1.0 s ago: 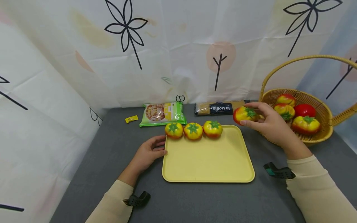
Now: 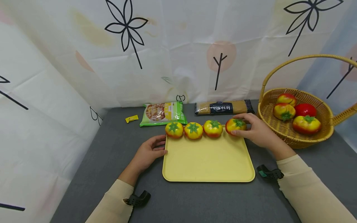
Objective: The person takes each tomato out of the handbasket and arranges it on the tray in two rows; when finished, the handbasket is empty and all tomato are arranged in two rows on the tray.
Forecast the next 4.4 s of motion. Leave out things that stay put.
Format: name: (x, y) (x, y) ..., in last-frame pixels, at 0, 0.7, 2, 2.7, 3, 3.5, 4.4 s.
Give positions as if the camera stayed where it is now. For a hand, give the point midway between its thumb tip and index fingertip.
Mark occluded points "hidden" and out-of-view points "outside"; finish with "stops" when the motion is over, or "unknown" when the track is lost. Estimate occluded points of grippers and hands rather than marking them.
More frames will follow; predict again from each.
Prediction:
right hand: (232, 125) (230, 127) (246, 110) (268, 98) (284, 93) (300, 90) (318, 97)

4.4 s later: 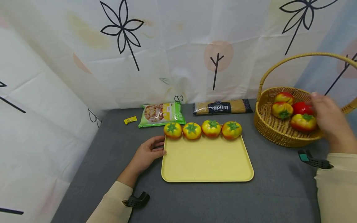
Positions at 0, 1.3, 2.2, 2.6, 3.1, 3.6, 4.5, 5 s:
yellow-red tomato: (304, 123) (282, 121) (278, 111) (277, 106) (266, 106) (246, 113) (225, 124) (214, 131)
right hand: (315, 95) (280, 119) (278, 108) (276, 102) (264, 103) (244, 111) (223, 124) (213, 131)

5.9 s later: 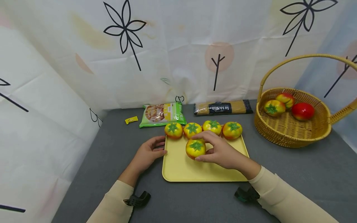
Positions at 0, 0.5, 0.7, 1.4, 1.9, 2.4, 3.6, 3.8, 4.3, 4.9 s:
yellow-red tomato: (196, 149) (188, 153) (184, 151) (177, 148) stops
right hand: (192, 149) (184, 152) (182, 151) (175, 147) (175, 146) (176, 144) (194, 119) (201, 116) (221, 110) (254, 99)

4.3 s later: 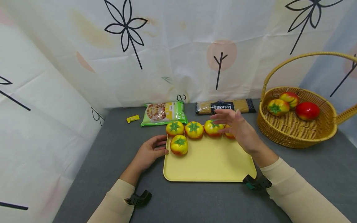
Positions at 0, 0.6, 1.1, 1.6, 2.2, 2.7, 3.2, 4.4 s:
yellow-red tomato: (278, 107) (278, 107) (278, 107) (278, 107) (278, 107) (274, 109) (273, 112) (275, 105)
right hand: (223, 110) (257, 99) (286, 90) (295, 85) (285, 92) (274, 104) (271, 110) (275, 102)

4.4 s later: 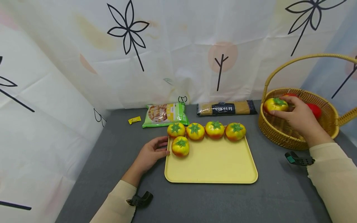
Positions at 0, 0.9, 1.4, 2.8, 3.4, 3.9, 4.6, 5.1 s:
yellow-red tomato: (276, 107) (273, 108) (265, 111) (213, 142) (202, 147) stops
right hand: (276, 103) (273, 105) (265, 109) (212, 142) (201, 148) (198, 147) (199, 145) (204, 138)

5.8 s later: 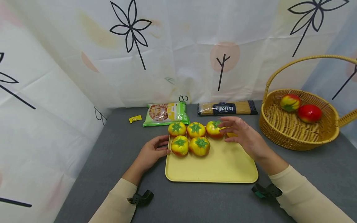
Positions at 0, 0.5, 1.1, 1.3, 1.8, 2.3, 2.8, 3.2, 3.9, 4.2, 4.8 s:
mostly red tomato: (309, 113) (309, 113) (309, 113) (309, 113) (309, 113) (309, 113) (309, 113) (302, 112) (295, 113) stops
right hand: (227, 119) (250, 108) (274, 100) (284, 97) (298, 94) (318, 91) (317, 94) (308, 98) (295, 112) stops

